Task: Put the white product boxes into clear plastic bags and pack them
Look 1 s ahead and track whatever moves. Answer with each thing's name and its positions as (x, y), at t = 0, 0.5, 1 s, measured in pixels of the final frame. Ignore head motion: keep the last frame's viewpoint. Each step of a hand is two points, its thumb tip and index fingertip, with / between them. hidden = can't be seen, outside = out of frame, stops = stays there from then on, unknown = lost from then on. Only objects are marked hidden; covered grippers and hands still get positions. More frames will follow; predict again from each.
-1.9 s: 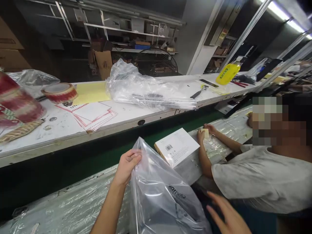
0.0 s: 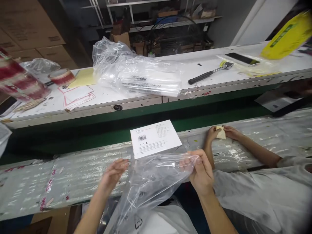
clear plastic bag: (151, 189) (154, 180) (167, 174)
left hand: (120, 166)/(121, 161) (131, 194)/(119, 186) (134, 161)/(131, 168)
right hand: (196, 157)/(189, 160) (185, 212)/(187, 204) (187, 138)/(186, 142)

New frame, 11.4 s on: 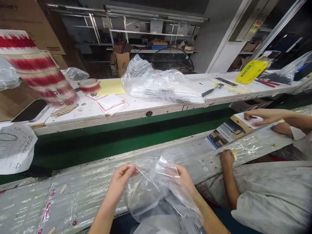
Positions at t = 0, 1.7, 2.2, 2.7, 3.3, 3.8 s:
clear plastic bag: (158, 194) (194, 163) (182, 164) (174, 164) (171, 167) (166, 157)
white product box: (235, 129) (235, 129) (235, 129) (181, 135) (171, 148) (170, 148)
left hand: (138, 167)/(139, 174) (170, 143)/(168, 151) unknown

